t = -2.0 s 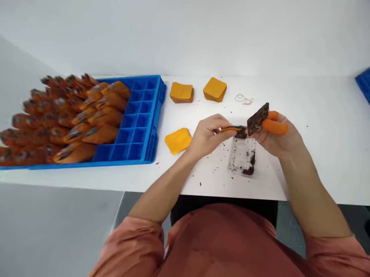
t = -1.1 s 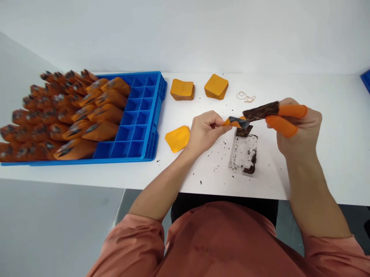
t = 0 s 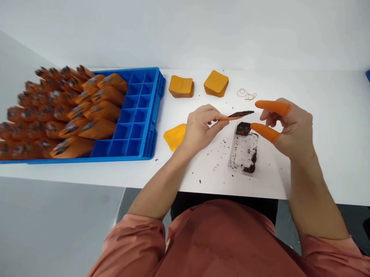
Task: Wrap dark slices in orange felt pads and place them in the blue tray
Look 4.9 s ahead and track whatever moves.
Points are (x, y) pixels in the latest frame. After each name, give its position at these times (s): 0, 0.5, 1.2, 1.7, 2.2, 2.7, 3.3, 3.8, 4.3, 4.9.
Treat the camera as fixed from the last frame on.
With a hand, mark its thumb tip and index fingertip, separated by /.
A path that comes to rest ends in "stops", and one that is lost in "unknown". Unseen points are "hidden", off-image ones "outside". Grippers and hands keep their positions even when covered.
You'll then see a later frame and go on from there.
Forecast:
orange pouch: (234, 118) (239, 119) (235, 118) (235, 118) (236, 121) (234, 127) (82, 125) (97, 127) stops
left hand: (228, 121)/(227, 124) (228, 120)/(228, 121) (234, 128)/(231, 120) (232, 127)/(231, 120) (229, 122)/(232, 121) (234, 127)/(232, 127) (78, 111)/(76, 119) (88, 126)/(94, 126) (90, 128)/(98, 128) (131, 136)/(110, 116)
right hand: (250, 124)/(251, 108) (250, 118)/(248, 118) (246, 120)/(242, 122) (246, 121)/(240, 123) (244, 124)/(239, 120) (238, 126)/(235, 125) (249, 120)/(248, 115) (255, 116)/(254, 111) stops

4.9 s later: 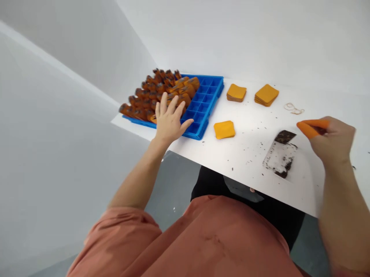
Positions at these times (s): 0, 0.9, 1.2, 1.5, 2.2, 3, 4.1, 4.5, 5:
dark slice: hidden hidden hidden hidden (290, 163) (284, 149) (296, 151) (297, 153) (303, 155)
left hand: (194, 119)/(186, 103) (213, 144)/(213, 131) (212, 145)/(212, 134) (216, 135)/(216, 129) (228, 130)/(224, 125) (222, 132)/(220, 126) (223, 132)/(221, 131) (222, 127)/(225, 122) (221, 124)/(220, 126)
right hand: (298, 127)/(299, 124) (290, 138)/(284, 138) (290, 140)/(286, 141) (289, 141)/(285, 141) (299, 168)/(294, 165) (285, 146)/(285, 144) (297, 149)/(302, 148) (303, 155)/(304, 151) (306, 154)/(311, 153)

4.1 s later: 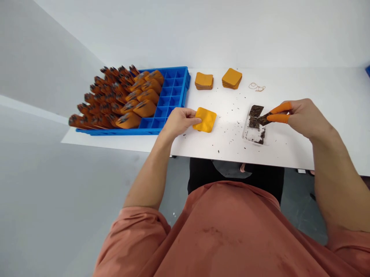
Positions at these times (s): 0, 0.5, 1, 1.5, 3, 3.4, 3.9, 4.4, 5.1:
orange pouch: (205, 119) (206, 117) (201, 114) hidden (241, 101) (244, 100) (244, 100) (247, 102) (242, 106)
dark slice: (264, 119) (265, 120) (269, 121) (271, 100) (242, 98) hidden hidden hidden hidden
left hand: (200, 120)/(198, 120) (199, 117)/(201, 111) (197, 113)/(197, 116) unknown
right hand: (264, 117)/(268, 116) (269, 120)/(269, 117) (271, 119)/(274, 118) (274, 100)/(277, 98) (251, 99)/(248, 99) (252, 99)/(248, 100) (253, 99)/(248, 99) (249, 102)/(248, 96) (246, 105)/(243, 105)

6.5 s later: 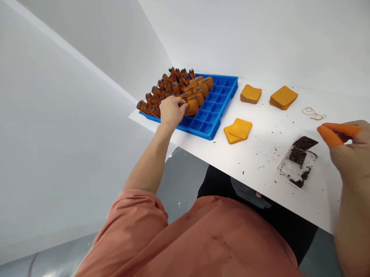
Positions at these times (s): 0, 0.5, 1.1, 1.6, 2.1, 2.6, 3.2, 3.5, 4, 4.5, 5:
dark slice: (298, 156) (298, 156) (298, 156) (298, 156) (298, 156) (298, 156) (297, 154) (296, 155) (294, 156) (298, 161) (297, 168)
left hand: (185, 105)/(186, 106) (186, 108)/(188, 108) (207, 113)/(198, 98) (207, 114)/(196, 97) (212, 122)/(204, 104) (217, 147)/(218, 141) (213, 156)/(214, 154) (215, 158)/(217, 155) (221, 160)/(222, 158) (225, 160)/(225, 157) (246, 128)/(236, 123)
right hand: (321, 130)/(321, 125) (318, 130)/(319, 125) (320, 130)/(320, 128) (319, 130)/(319, 129) (316, 132)/(317, 127) (321, 153)/(316, 152) (300, 156)/(305, 156) (299, 159)/(301, 154) (298, 160)/(293, 150) (300, 161)/(300, 155) (302, 167)/(304, 167)

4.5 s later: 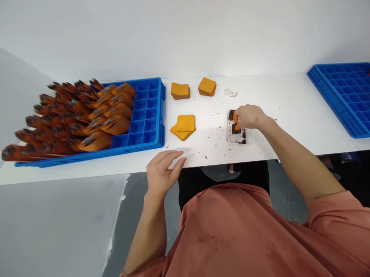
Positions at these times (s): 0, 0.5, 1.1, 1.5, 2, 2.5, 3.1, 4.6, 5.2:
orange pouch: (186, 123) (188, 123) (186, 122) (203, 113) (213, 100) (217, 106) (220, 109) (223, 103) (222, 106)
dark slice: (236, 129) (236, 133) (240, 130) (242, 110) (235, 90) (238, 94) (228, 96) (223, 101) hidden
left hand: (183, 156)/(183, 154) (191, 122)/(181, 122) (183, 123)/(183, 124) (202, 110)/(196, 115) (217, 103)/(204, 109) (215, 110)/(214, 111) (216, 113)/(207, 117) (215, 107)/(215, 106) (219, 109)/(218, 108)
right hand: (238, 128)/(236, 124) (239, 131)/(240, 131) (238, 129)/(247, 128) (244, 112)/(251, 110) (237, 95)/(244, 93) (240, 99)/(246, 96) (231, 103)/(237, 99) (230, 102)/(230, 101) (228, 104)/(227, 105)

